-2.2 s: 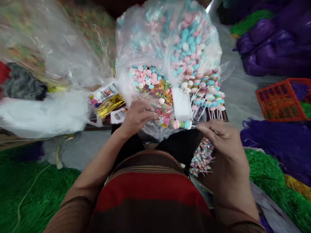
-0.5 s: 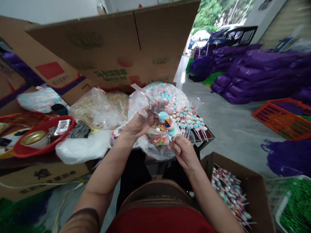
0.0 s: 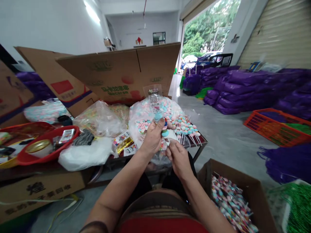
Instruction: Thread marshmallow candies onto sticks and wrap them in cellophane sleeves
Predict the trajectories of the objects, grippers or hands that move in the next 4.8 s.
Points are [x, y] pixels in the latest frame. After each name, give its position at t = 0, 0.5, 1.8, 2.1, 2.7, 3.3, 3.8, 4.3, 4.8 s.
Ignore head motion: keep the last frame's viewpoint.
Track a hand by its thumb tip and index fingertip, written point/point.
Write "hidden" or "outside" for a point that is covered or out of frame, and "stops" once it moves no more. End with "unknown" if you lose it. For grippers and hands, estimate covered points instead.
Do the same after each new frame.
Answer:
pastel marshmallow skewer with blue ends: [162, 126] [156, 130] [147, 128] [151, 128] [151, 129] [150, 132] [150, 128] [148, 128] [154, 129]
printed clear cellophane sleeve: [156, 107] [144, 113] [141, 121] [141, 120] [146, 121] [145, 123] [146, 123] [145, 125] [153, 126]
left hand: [168, 116]/[166, 121] [145, 115]/[153, 105] [143, 122]/[147, 117] [146, 114]/[147, 118] [154, 124]/[158, 126] [151, 120]/[150, 123] [157, 125]/[156, 127] [153, 123]/[151, 130] [153, 130]/[157, 132]
right hand: [170, 142]/[165, 143] [169, 147]/[165, 148] [161, 141]/[159, 145] [162, 142]/[162, 143] [158, 143]/[158, 146] [159, 144]/[158, 147] [160, 140]/[159, 146] [157, 140]/[156, 144] [157, 137]/[157, 143]

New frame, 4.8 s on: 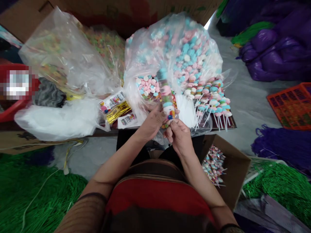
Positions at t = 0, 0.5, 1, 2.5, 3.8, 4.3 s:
pastel marshmallow skewer with blue ends: [167, 102] [165, 100] [160, 101] [154, 114] [158, 124] [150, 116]
printed clear cellophane sleeve: [166, 96] [165, 97] [159, 98] [153, 113] [158, 126] [150, 116]
left hand: [169, 110]/[171, 108] [173, 113]/[160, 121] [170, 119]/[162, 125] [137, 90]/[145, 96] [154, 103]/[154, 110] [141, 93]/[144, 95]
right hand: [170, 119]/[167, 125] [169, 123]/[166, 122] [169, 122]/[165, 115] [165, 129]/[165, 121] [156, 129]/[159, 123] [156, 136]/[152, 139]

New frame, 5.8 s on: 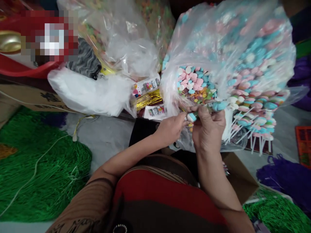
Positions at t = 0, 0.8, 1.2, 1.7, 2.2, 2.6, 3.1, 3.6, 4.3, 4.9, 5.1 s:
pastel marshmallow skewer with blue ends: [205, 111] [127, 77] [129, 78] [147, 80] [152, 80] [159, 81] [170, 85] [200, 102] [179, 82] [192, 90] [192, 95]
printed clear cellophane sleeve: [205, 111] [127, 76] [129, 77] [147, 79] [152, 79] [159, 81] [170, 85] [202, 100] [179, 81] [193, 89] [193, 94]
gold twist tie: hidden hidden [158, 96] [164, 91] [160, 98] [158, 100] [165, 101] [184, 110] [187, 106] [185, 109] [182, 111]
left hand: [189, 121]/[186, 121] [132, 87]/[134, 97] [134, 88]/[136, 97] [149, 91]/[148, 99] [153, 98]/[153, 103] [156, 98]/[155, 105] [164, 98]/[161, 110] [190, 110]/[181, 123] [179, 95]/[176, 107] [186, 108]/[178, 114] [186, 110]/[179, 116]
right hand: [199, 106]/[204, 104] [159, 97]/[157, 99] [160, 94]/[160, 98] [161, 89]/[163, 93] [156, 98]/[160, 102] [158, 102]/[157, 105] [165, 104]/[165, 107] [187, 113]/[186, 116] [193, 108]/[191, 109] [191, 111]/[188, 113] [185, 115]/[184, 117]

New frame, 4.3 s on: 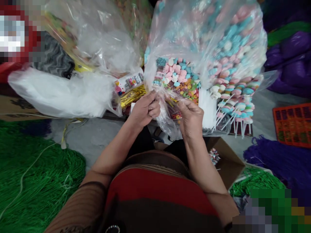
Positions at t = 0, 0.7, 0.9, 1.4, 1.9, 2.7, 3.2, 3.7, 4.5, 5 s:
pastel marshmallow skewer with blue ends: [159, 76] [173, 83] [174, 88] [179, 91] [191, 102] [181, 88] [184, 89] [191, 100] [169, 98] [179, 104]
printed clear cellophane sleeve: [159, 74] [174, 82] [175, 87] [180, 89] [192, 101] [183, 86] [185, 87] [192, 100] [169, 98] [179, 102]
gold twist tie: [171, 100] [169, 103] [166, 105] [171, 106] [175, 114] [171, 102] [172, 103] hidden hidden hidden
left hand: [161, 89]/[160, 102] [170, 102]/[163, 108] [170, 103]/[164, 110] [171, 102]/[168, 111] [175, 109]/[169, 124] [170, 97]/[166, 112] [173, 99]/[169, 112] [175, 107]/[183, 91] [166, 92]/[155, 119] [172, 115]/[176, 119]
right hand: [176, 101]/[176, 102] [174, 104]/[172, 107] [168, 109]/[167, 111] [175, 107]/[175, 112] [173, 113]/[172, 108] [173, 103]/[170, 109] [174, 106]/[172, 109] [173, 107]/[170, 109] [173, 102]/[168, 107] [192, 101]/[185, 107]

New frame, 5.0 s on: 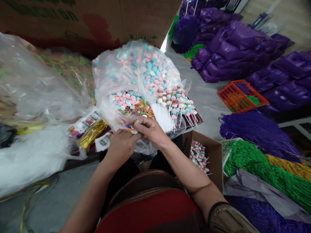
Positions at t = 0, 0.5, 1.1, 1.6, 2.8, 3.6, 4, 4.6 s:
pastel marshmallow skewer with blue ends: [132, 126] [149, 128] [177, 97] [212, 84] hidden hidden hidden hidden
printed clear cellophane sleeve: [131, 125] [148, 128] [177, 95] [208, 83] hidden hidden hidden hidden
left hand: [133, 137]/[139, 137] [146, 138]/[153, 136] [130, 129]/[133, 125] [129, 126]/[132, 123] [130, 128]/[133, 125] [133, 131]/[137, 127] [112, 134]/[109, 131] [94, 132]/[98, 134]
right hand: [133, 123]/[136, 127] [152, 121]/[149, 120] [175, 105]/[171, 101] [226, 80]/[211, 80] [215, 135]/[215, 134] [153, 140]/[146, 142] [150, 144]/[144, 146] [145, 141]/[141, 142]

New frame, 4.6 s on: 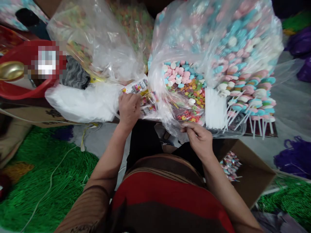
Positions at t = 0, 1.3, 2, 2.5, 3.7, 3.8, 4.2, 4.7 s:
printed clear cellophane sleeve: [145, 104] [186, 118] [188, 114] [183, 104] [188, 108] [188, 109] [187, 113] [187, 114]
pastel marshmallow skewer with white end: hidden hidden hidden [262, 93] [216, 116] [216, 116] [219, 124] [219, 122]
left hand: [140, 98]/[141, 101] [186, 116]/[177, 120] [186, 111]/[178, 118] [179, 106]/[176, 108] [179, 110]/[180, 111] [180, 111]/[181, 112] [180, 111]/[181, 113] [183, 112]/[180, 114]
right hand: [187, 126]/[181, 125] [196, 116]/[194, 125] [250, 99]/[244, 101] [256, 102]/[253, 103] [251, 131]/[244, 131] [250, 130]/[247, 131] [250, 131]/[252, 132] [256, 132]/[258, 134]

